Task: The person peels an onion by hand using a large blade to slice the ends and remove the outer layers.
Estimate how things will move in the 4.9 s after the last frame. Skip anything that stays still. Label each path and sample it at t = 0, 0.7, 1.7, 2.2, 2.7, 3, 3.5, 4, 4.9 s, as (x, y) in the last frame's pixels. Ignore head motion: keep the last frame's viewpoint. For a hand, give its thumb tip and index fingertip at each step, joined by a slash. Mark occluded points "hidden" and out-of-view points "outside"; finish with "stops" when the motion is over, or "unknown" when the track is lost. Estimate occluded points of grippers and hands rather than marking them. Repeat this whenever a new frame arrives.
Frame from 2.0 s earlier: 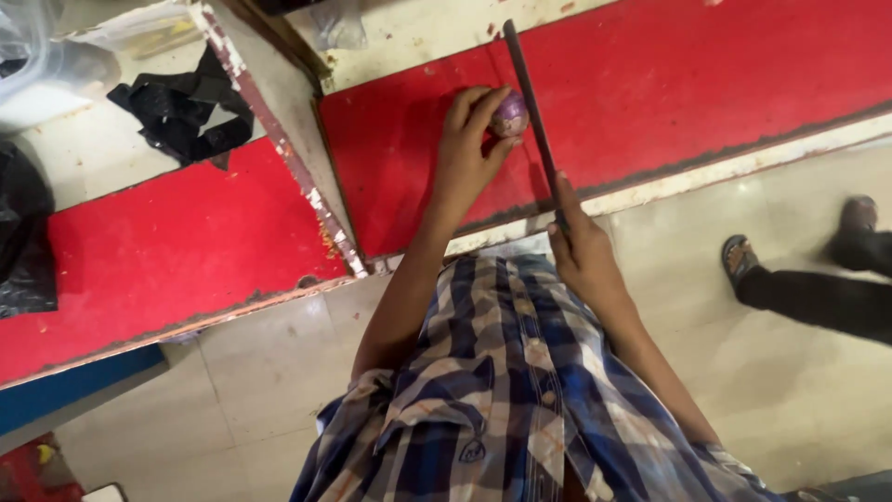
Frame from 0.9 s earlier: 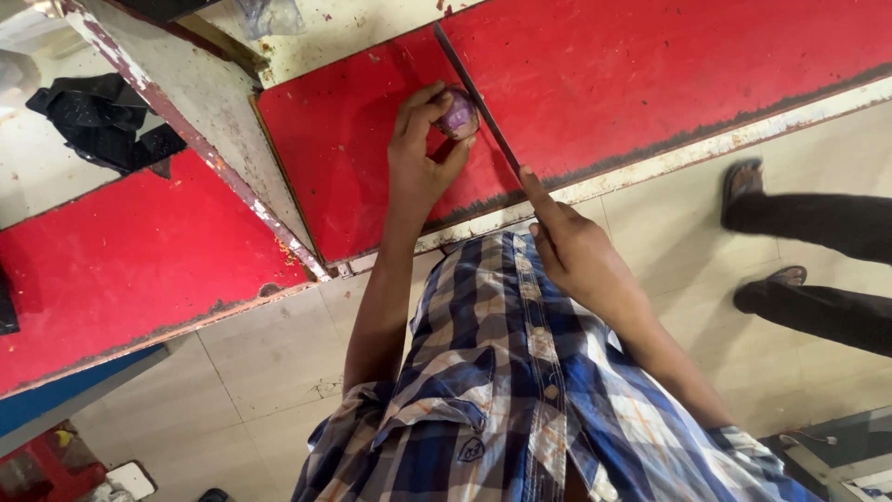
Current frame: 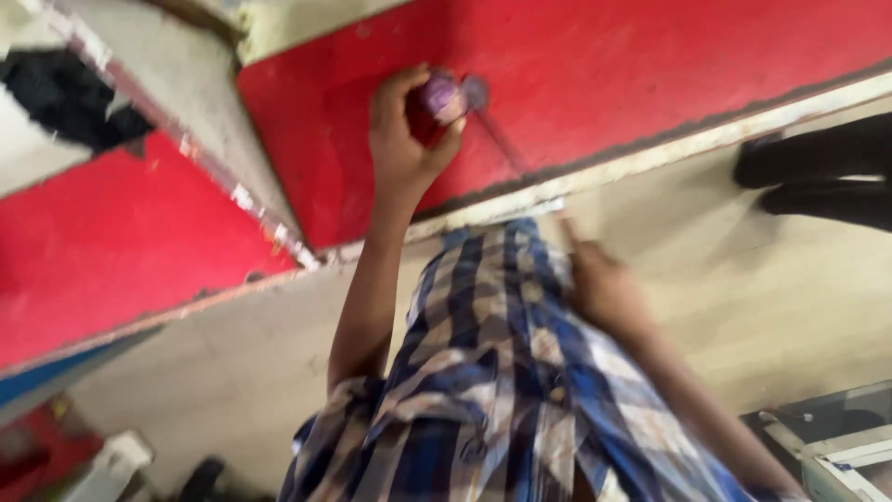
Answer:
large knife: (516, 160) (502, 118) (586, 86) (490, 112) (484, 118) (488, 115) (494, 114) (508, 164) (600, 99)
purple onion: (443, 99) (462, 112) (459, 113) (467, 117) (465, 118) (467, 120) (474, 123) (472, 127) (471, 138)
brownish onion end piece: (475, 92) hidden (872, 9) hidden hidden hidden hidden hidden hidden
left hand: (458, 122)/(423, 75) (479, 141)/(449, 81) (472, 141)/(438, 93) (470, 141)/(454, 102) (482, 141)/(451, 97) (484, 142)/(456, 102) (486, 144)/(468, 112) (483, 148)/(462, 115) (488, 166)/(455, 103)
right hand: (574, 263)/(568, 206) (546, 221)/(545, 163) (604, 205)/(617, 152) (540, 230)/(538, 172) (539, 232)/(534, 173) (540, 231)/(537, 170) (548, 239)/(544, 173) (541, 269)/(533, 201) (623, 203)/(631, 166)

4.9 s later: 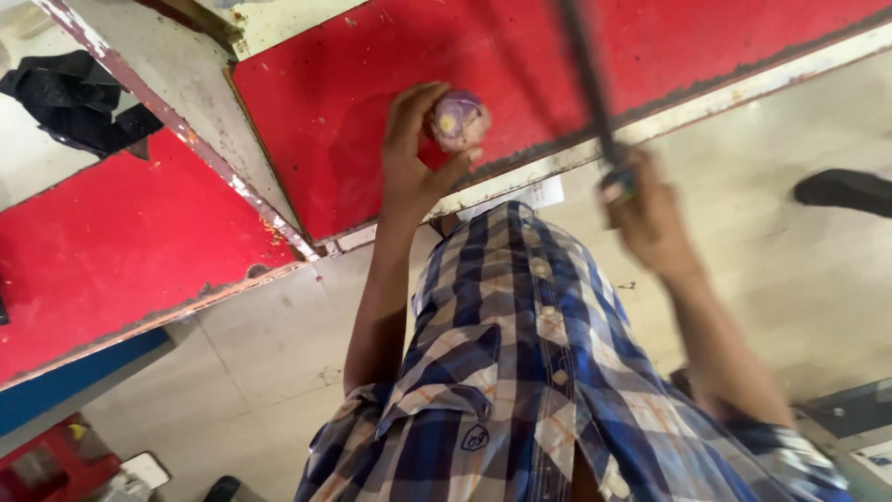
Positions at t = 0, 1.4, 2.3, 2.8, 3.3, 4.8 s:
large knife: (590, 77) (455, 243) (450, 175) (460, 169) (473, 211) (440, 127)
purple onion: (459, 121) (518, 200) (511, 193) (521, 183) (461, 124) (514, 153)
left hand: (478, 150)/(441, 86) (480, 213)/(532, 181) (470, 200)/(517, 159) (483, 178)/(523, 146) (416, 127)/(465, 107) (507, 190)/(500, 132)
right hand: (616, 182)/(623, 144) (535, 256)/(574, 231) (529, 229)/(577, 190) (535, 203)/(584, 193) (561, 210)/(609, 209) (523, 202)/(559, 202)

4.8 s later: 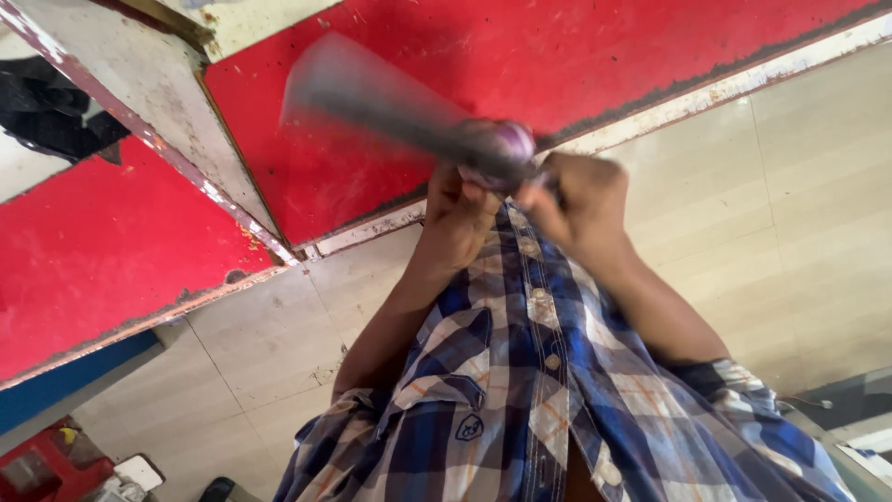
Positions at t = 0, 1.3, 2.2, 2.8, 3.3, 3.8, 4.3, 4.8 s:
large knife: (425, 125) (428, 195) (418, 250) (451, 244) (632, 9) (434, 171) (452, 122) outside
purple onion: (499, 151) (479, 165) (461, 143) (441, 125) (458, 160) (474, 183) (447, 169) (429, 161)
purple onion peel: hidden hidden (479, 215) (483, 217) (658, 17) (634, 25) (609, 34) (581, 43)
left hand: (493, 188)/(485, 130) (487, 229)/(475, 136) (482, 196)/(458, 111) (439, 132)/(437, 92) (481, 199)/(448, 114) (495, 239)/(482, 142) (479, 206)/(442, 130) (447, 208)/(425, 115)
right hand: (509, 199)/(546, 199) (497, 226)/(539, 201) (491, 251)/(536, 227) (498, 237)/(530, 223) (601, 110)/(645, 102) (501, 222)/(544, 184) (500, 198)/(516, 189) (695, 28)/(740, 25)

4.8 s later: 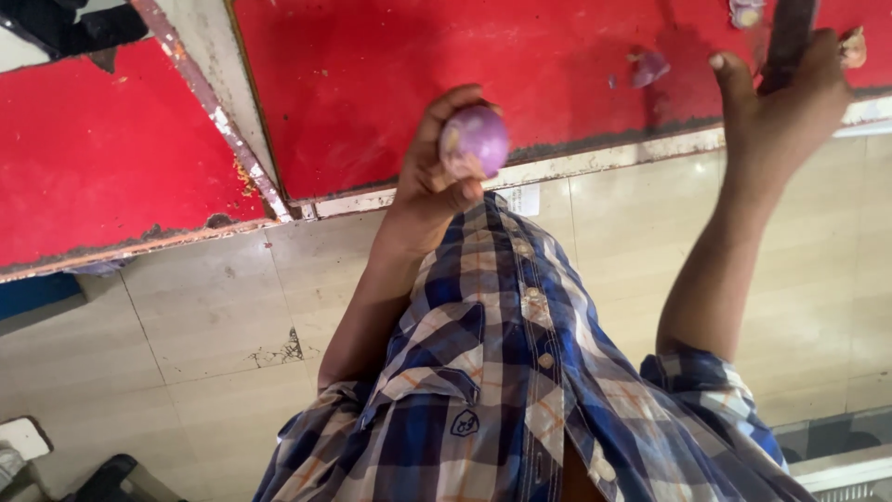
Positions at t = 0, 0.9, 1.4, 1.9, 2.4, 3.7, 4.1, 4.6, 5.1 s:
large knife: (790, 35) (497, 132) (524, 99) (442, 136) (441, 162) (421, 201) (438, 203) (482, 160) (596, 68)
purple onion: (474, 142) (508, 178) (452, 138) (497, 184) (480, 164) (486, 167) (493, 191) (498, 177) (440, 134)
left hand: (486, 192)/(476, 96) (502, 213)/(506, 133) (469, 168)/(446, 91) (507, 223)/(501, 154) (504, 212)/(477, 132) (512, 240)/(485, 115) (509, 267)/(516, 149) (527, 235)/(518, 147) (412, 148)/(442, 103)
right hand: (727, 72)/(763, 79) (519, 203)/(536, 192) (578, 165)/(591, 184) (516, 225)/(552, 189) (501, 215)/(540, 201) (495, 217)/(538, 187) (513, 240)/(564, 183) (521, 210)/(556, 191) (590, 149)/(593, 170)

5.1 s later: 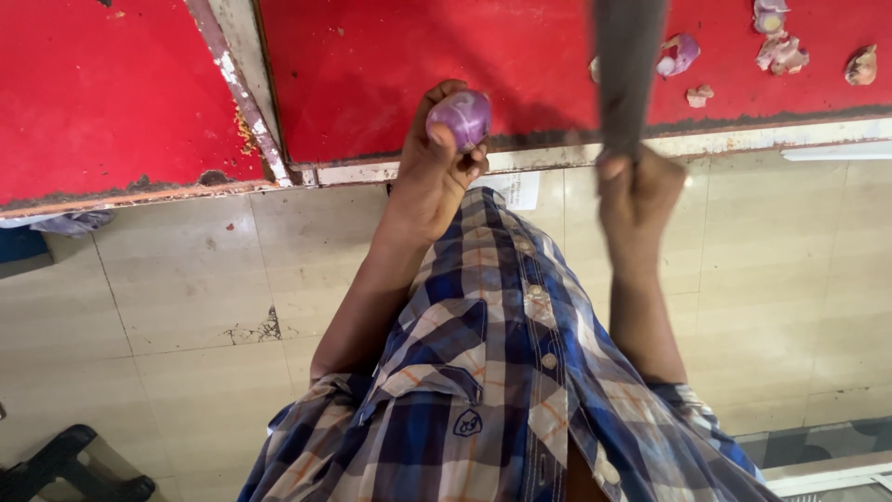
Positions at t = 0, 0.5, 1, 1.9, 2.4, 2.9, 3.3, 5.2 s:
large knife: (626, 70) (460, 134) (449, 223) (616, 48) (570, 61) (657, 54) (727, 49) (731, 197)
purple onion: (459, 121) (501, 174) (500, 173) hidden hidden hidden hidden hidden
left hand: (432, 133)/(462, 89) (509, 230)/(514, 139) (512, 223)/(516, 140) unknown
right hand: (611, 152)/(607, 174) (551, 205)/(608, 158) (526, 232)/(579, 202) (642, 127)/(639, 144) (613, 117)/(628, 112) outside/(881, 41) (789, 68)/(792, 64) (685, 171)/(707, 178)

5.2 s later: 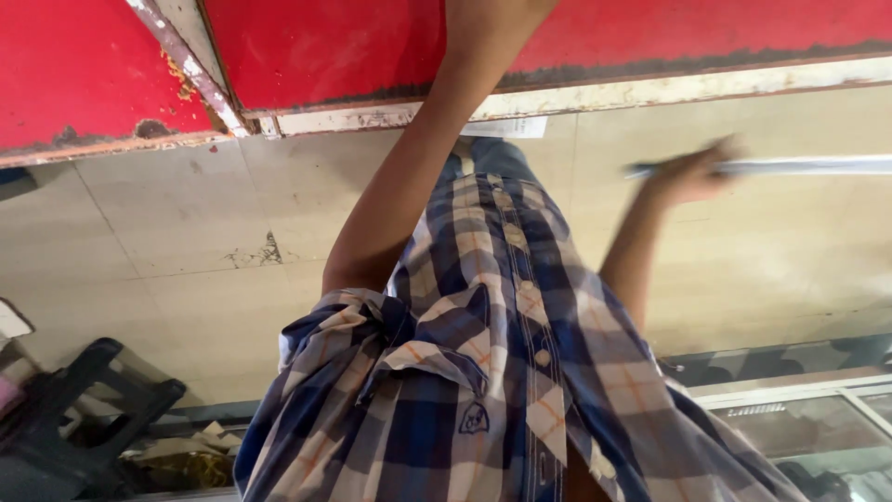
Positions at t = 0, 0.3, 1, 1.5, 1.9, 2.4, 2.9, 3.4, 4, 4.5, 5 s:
large knife: (794, 166) (553, 182) (679, 276) (869, 217) (754, 32) outside outside outside outside outside outside
printed white paper sheet: (505, 128) (505, 128) (630, 193) (839, 195) stops
right hand: (747, 130)/(770, 139) (577, 126)/(575, 128) (644, 200)/(655, 202) (773, 214)/(784, 214) (696, 148)/(758, 91) (613, 129)/(667, 16) (649, 144)/(690, 31) (624, 135)/(659, 18) (644, 108)/(683, 15) (675, 124)/(758, 18) (575, 164)/(597, 61)

